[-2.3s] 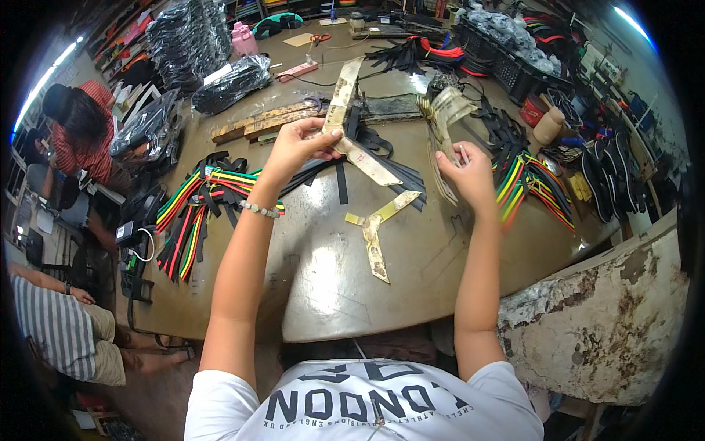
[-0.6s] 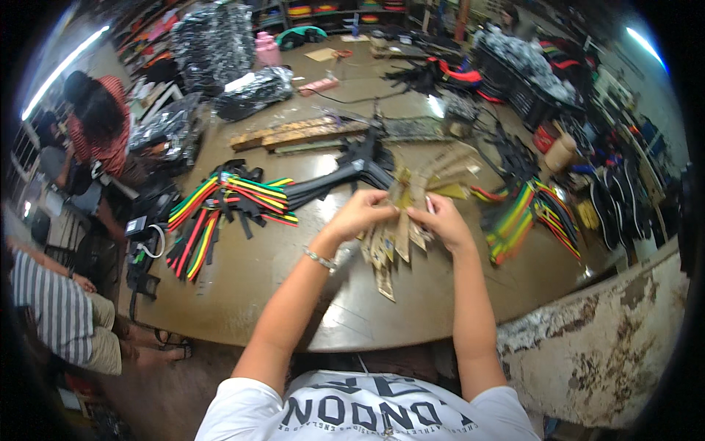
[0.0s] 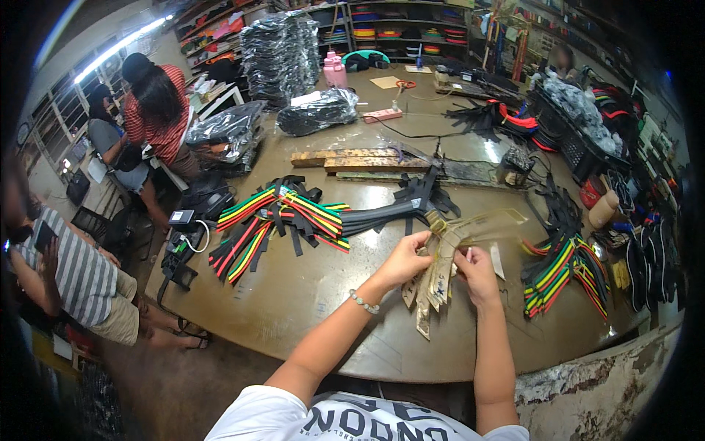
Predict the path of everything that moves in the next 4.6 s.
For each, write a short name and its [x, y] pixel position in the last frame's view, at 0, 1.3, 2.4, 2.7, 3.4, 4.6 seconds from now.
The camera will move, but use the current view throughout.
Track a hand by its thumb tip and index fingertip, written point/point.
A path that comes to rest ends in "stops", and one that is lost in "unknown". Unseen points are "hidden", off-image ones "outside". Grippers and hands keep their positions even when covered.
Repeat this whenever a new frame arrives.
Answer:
bunch of worn cardboard strap templates: [446, 245] [360, 223] [323, 290] [333, 295] [447, 270] [376, 270]
left hand: [442, 257]/[445, 245] [360, 234]/[366, 244] [330, 316]/[345, 317] [348, 318]/[359, 313] [355, 99]/[360, 93] [388, 299]/[388, 303]
right hand: [450, 253]/[450, 252] [500, 248]/[509, 247] [343, 344]/[337, 328] [350, 346]/[348, 327] [423, 294]/[423, 288] [376, 332]/[384, 314]

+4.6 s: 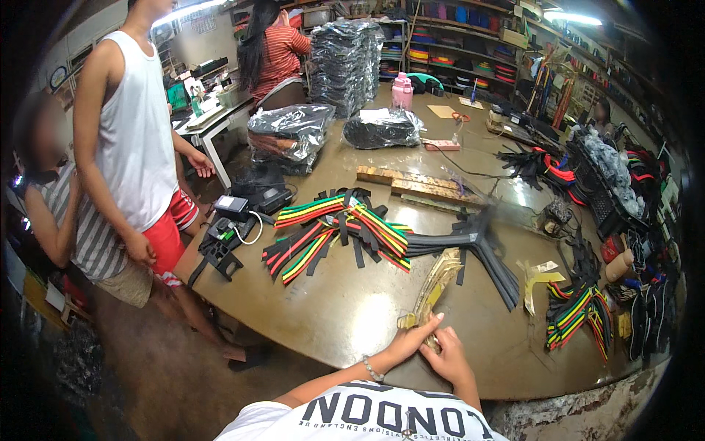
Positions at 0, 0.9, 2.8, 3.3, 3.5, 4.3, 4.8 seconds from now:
bunch of worn cardboard strap templates: [433, 292] [434, 298] [537, 270] stops
yellow Y-shaped template: hidden hidden [465, 321] [455, 325] [446, 337] [428, 362] [445, 313]
stack of dark grey sandal straps: [471, 239] [471, 239] [470, 238] [510, 171] [462, 268] [458, 249] [458, 249]
dark grey Y-shaped sandal strap: hidden hidden hidden hidden hidden [450, 294] [445, 308]
left hand: [439, 319]/[437, 323] [437, 322]/[441, 317] [461, 253]/[455, 237] [498, 198]/[491, 172] [454, 284]/[447, 265] [430, 304]/[433, 293] [429, 324]/[433, 310]
right hand: [419, 349]/[428, 333] [430, 343]/[421, 334] [467, 342]/[478, 328] [458, 344]/[465, 332] [453, 354]/[458, 342] [436, 380]/[443, 368] [450, 330]/[459, 321]

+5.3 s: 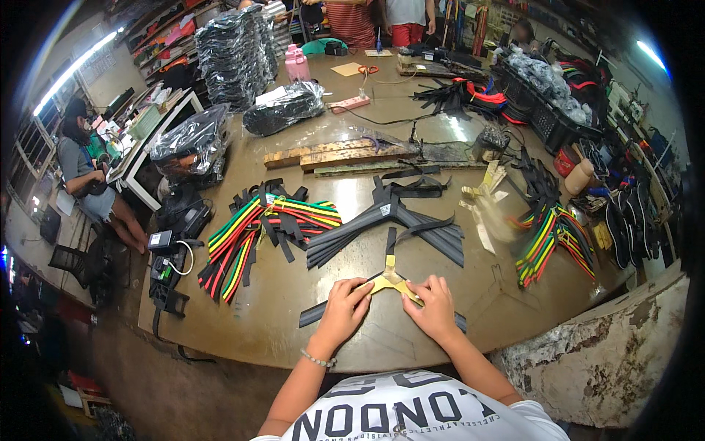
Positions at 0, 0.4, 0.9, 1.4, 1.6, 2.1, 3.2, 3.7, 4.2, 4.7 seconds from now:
white chalk stick: hidden hidden hidden hidden hidden [443, 310] [442, 311] [433, 270] [407, 262] [382, 255]
left hand: [368, 299]/[372, 285] [368, 298]/[370, 289] [377, 301]/[374, 289] [400, 288]/[393, 265] [414, 291]/[397, 263] [420, 297]/[398, 263] [422, 300]/[394, 259] [424, 302]/[396, 259] [425, 304]/[396, 259] [396, 302]/[381, 276]
right hand: [405, 298]/[409, 285] [407, 297]/[409, 283] [410, 296]/[408, 282] [452, 279]/[451, 272] [453, 298]/[450, 288] [437, 307]/[438, 301] [436, 308]/[439, 302] [439, 279]/[436, 267] [405, 260]/[395, 253] [388, 259]/[387, 254]

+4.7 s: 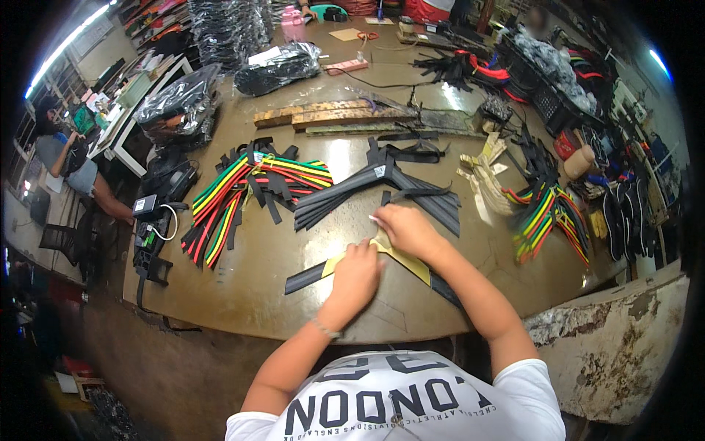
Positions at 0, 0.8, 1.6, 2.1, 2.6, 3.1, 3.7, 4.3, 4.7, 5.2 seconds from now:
yellow Y-shaped template: [382, 243] [386, 240] [383, 239] [439, 249] [415, 258] [415, 261] [376, 250] [370, 260] [371, 264] [372, 266]
dark grey Y-shaped sandal strap: [382, 239] [382, 239] [381, 236] [279, 222] [212, 259] stops
dark grey Y-shaped sandal strap: hidden hidden hidden hidden hidden [402, 155] [373, 245] [369, 255] [370, 259] [372, 261]
white chalk stick: [374, 219] hidden [392, 239] [459, 257] [429, 276] [438, 285] [409, 263] [404, 277] [399, 287] [395, 293]
left hand: [387, 270]/[373, 241] [380, 290]/[359, 262] [363, 274]/[350, 252] [261, 244]/[260, 235] [343, 202]/[342, 185] [395, 167]/[399, 150] [348, 271]/[347, 257] [354, 285]/[354, 271] [347, 289]/[354, 273] [349, 288]/[352, 274]
right hand: [381, 224]/[380, 219] [338, 261]/[339, 258] [388, 244]/[395, 238] [436, 255]/[448, 262] [426, 278]/[434, 262] [429, 290]/[436, 280] [398, 270]/[401, 257] [393, 279]/[401, 275] [393, 289]/[401, 285] [389, 293]/[398, 291]

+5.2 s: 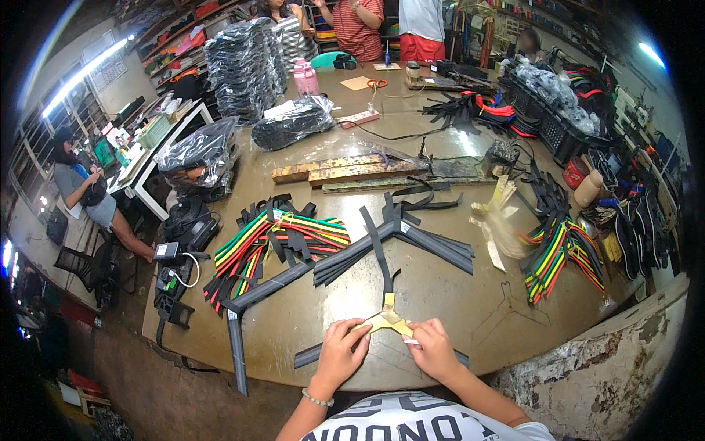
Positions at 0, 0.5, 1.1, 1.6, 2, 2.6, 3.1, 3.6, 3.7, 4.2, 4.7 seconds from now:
white chalk stick: [411, 342] [411, 342] [412, 343] [459, 325] [435, 341] [446, 312] [441, 371] [459, 289] [460, 286] [460, 295] [460, 295]
left hand: [366, 339]/[369, 326] [364, 342]/[367, 331] [360, 341]/[365, 329] [410, 330]/[389, 304] [421, 336]/[391, 304] stops
right hand: [405, 342]/[414, 340] [406, 343]/[410, 336] [406, 343]/[412, 338] [461, 325]/[457, 324] [434, 346]/[436, 340] [447, 313]/[446, 308] [431, 369]/[437, 368] [451, 289]/[453, 287] [451, 282]/[453, 278] [435, 351]/[438, 347] [436, 357]/[438, 356]

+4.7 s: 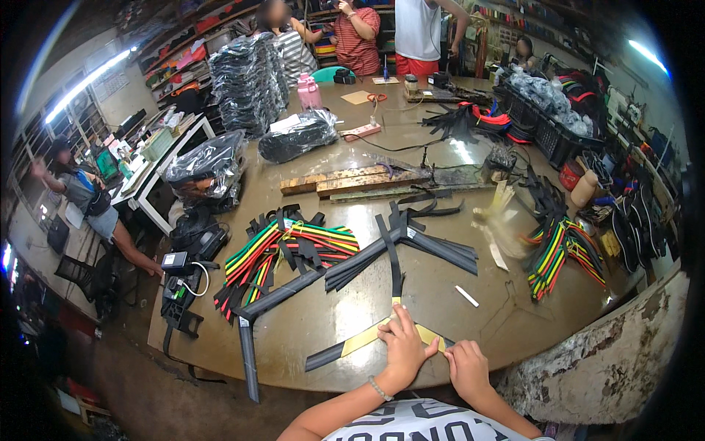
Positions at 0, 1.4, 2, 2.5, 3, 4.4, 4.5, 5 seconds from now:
left hand: [433, 337]/[400, 309] [436, 338]/[401, 312] [435, 339]/[400, 311] [422, 340]/[399, 318] [366, 359]/[361, 341] [394, 373]/[386, 352] [393, 369]/[384, 349] [383, 338]/[378, 325]
right hand: [446, 357]/[448, 356] [403, 304]/[399, 299] [411, 305]/[406, 296] [404, 316]/[399, 309] [403, 308]/[402, 302] [346, 365]/[344, 358] [350, 360]/[346, 350] [406, 325]/[407, 316]

